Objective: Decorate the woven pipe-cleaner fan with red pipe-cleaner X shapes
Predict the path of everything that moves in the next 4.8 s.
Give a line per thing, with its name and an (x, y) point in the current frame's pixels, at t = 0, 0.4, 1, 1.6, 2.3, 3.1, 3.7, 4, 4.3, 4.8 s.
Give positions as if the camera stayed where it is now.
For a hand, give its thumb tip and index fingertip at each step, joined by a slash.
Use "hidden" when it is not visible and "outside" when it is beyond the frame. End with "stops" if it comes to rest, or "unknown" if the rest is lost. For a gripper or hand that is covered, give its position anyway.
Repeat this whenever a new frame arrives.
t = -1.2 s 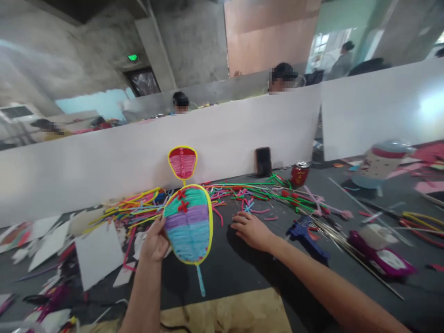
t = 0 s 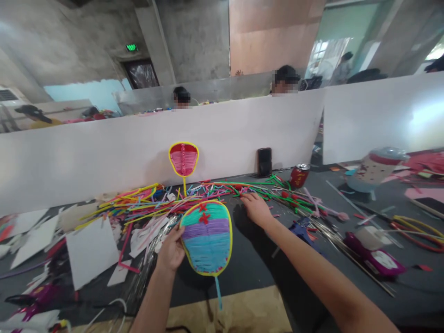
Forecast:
blue and purple woven fan: (207, 238) (226, 243) stops
left hand: (188, 227)/(187, 222) (204, 226)/(197, 218) (228, 236)/(224, 220) (214, 212)/(206, 200) (223, 191)/(223, 186) (234, 186)/(237, 187) (263, 190)/(262, 192) (259, 195)/(259, 196) (251, 185)/(251, 181) (264, 195)/(262, 193)
right hand: (248, 207)/(239, 202) (278, 202)/(271, 205) (310, 236)/(303, 238) (331, 247)/(322, 245) (266, 226)/(257, 220) (261, 232)/(250, 227) (259, 233)/(248, 228) stops

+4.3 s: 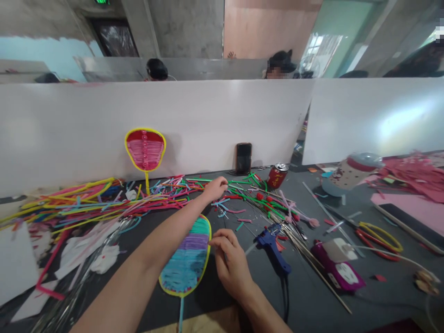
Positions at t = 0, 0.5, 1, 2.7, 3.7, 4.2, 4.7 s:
short red pipe-cleaner piece: hidden hidden (211, 187) (143, 231) (139, 235) (141, 236) (134, 233)
short red pipe-cleaner piece: hidden hidden hidden hidden (178, 181) (181, 187) (187, 196)
left hand: (225, 186)/(225, 181) (237, 199)/(236, 196) (215, 190)/(217, 190) (139, 237)/(141, 237) (135, 240)/(140, 239) (138, 242)/(142, 242) (135, 240)/(138, 239)

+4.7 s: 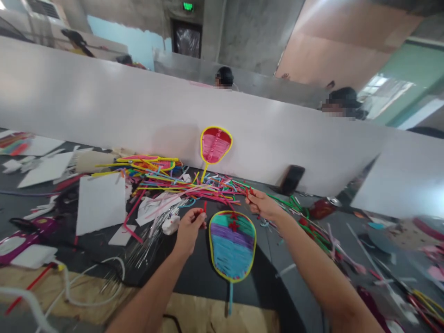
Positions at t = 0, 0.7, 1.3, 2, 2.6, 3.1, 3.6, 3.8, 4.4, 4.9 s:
short red pipe-cleaner piece: (205, 207) (265, 242) (263, 240) (249, 233) (249, 234) (249, 232) (246, 232) (245, 232) (238, 240) (258, 228)
short red pipe-cleaner piece: (250, 192) (302, 227) (289, 233) (275, 239) stops
left hand: (208, 213)/(205, 214) (265, 235)/(271, 235) (254, 244)/(259, 237) (249, 264)/(256, 263) (246, 266)/(252, 266) (244, 261)/(253, 256) (231, 241)/(229, 219) (232, 240)/(230, 221) (234, 248)/(238, 227) (174, 240)/(180, 223)
right hand: (245, 193)/(247, 197) (301, 228)/(296, 229) (278, 238)/(268, 228) (254, 239)/(250, 228) (253, 239)/(249, 232) (257, 236)/(251, 234) (250, 239)/(245, 241) (246, 241)/(242, 244) (242, 247)/(240, 256) (254, 243)/(248, 239)

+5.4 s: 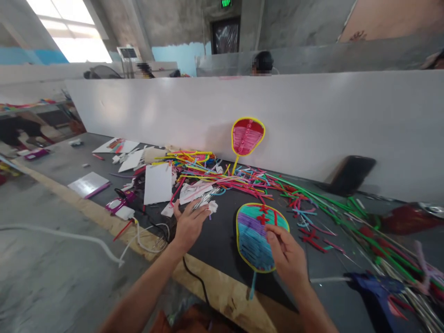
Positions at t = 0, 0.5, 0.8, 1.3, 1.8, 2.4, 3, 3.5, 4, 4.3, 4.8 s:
crumpled white tissue: (211, 207) (228, 225) (228, 219) (234, 211) (205, 225) (210, 196) stops
short red pipe-cleaner piece: (275, 219) hidden hidden hidden hidden hidden (244, 200) (268, 225) (249, 235) (247, 232) (257, 202)
short red pipe-cleaner piece: (312, 241) (312, 241) (312, 241) (312, 241) (312, 241) (312, 241) (312, 241) (312, 241) (312, 241) (312, 241) (309, 232)
left hand: (204, 214)/(213, 214) (222, 241)/(233, 249) (218, 249)/(228, 253) (216, 251)/(223, 246) (220, 236)/(220, 230) (210, 238)/(218, 223) (208, 228)/(214, 217) (239, 202)/(247, 190) (245, 231)/(249, 232) (245, 228)/(249, 229) (253, 205)/(255, 206)
right hand: (268, 234)/(262, 228) (231, 225)/(227, 218) (230, 222)/(229, 212) (236, 217)/(231, 211) (209, 233)/(199, 232) (215, 198)/(215, 197) (244, 198)/(240, 203) (270, 218)/(266, 222) (303, 220)/(301, 230) (341, 218)/(329, 227) (317, 230)/(306, 229)

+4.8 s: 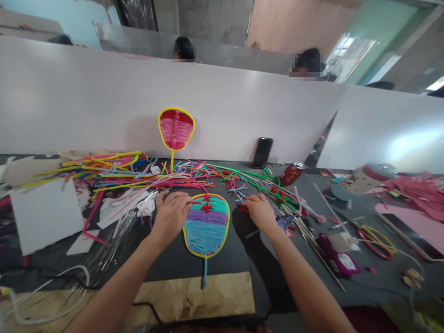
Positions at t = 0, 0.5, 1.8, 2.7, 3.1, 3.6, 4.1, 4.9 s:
short red pipe-cleaner piece: (195, 200) (197, 203) (202, 217) (191, 227) (193, 228) (196, 236) (195, 229) (198, 232)
short red pipe-cleaner piece: (244, 208) hidden (223, 210) (198, 224) (198, 227) (197, 234) (197, 230) (204, 228)
left hand: (191, 204)/(194, 205) (200, 207)/(202, 205) (203, 213)/(201, 216) (198, 229)/(199, 231) (199, 229)/(199, 236) (197, 229)/(200, 235) (201, 234)/(199, 232) (204, 236)/(200, 228)
right hand: (248, 205)/(242, 206) (254, 193)/(249, 191) (226, 210)/(219, 208) (201, 232)/(197, 229) (203, 231)/(198, 233) (207, 232)/(198, 231) (207, 232)/(197, 228) (205, 226)/(205, 230)

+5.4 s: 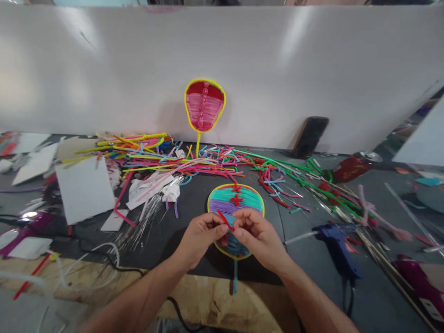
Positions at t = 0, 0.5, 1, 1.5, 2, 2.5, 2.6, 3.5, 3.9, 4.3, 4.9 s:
short red pipe-cleaner piece: (232, 229) (232, 230) (231, 230) (231, 228) (230, 230) (229, 229) (230, 225) (230, 225) (234, 232) (232, 220) (230, 226)
right hand: (234, 229)/(232, 219) (236, 224)/(236, 231) (236, 226)/(234, 234) (237, 225)/(234, 230) (234, 227)/(232, 232) (235, 228)/(230, 232) (236, 226)/(232, 229) (235, 225)/(232, 227) (237, 222)/(237, 234) (234, 227)/(229, 221) (238, 225)/(227, 223)

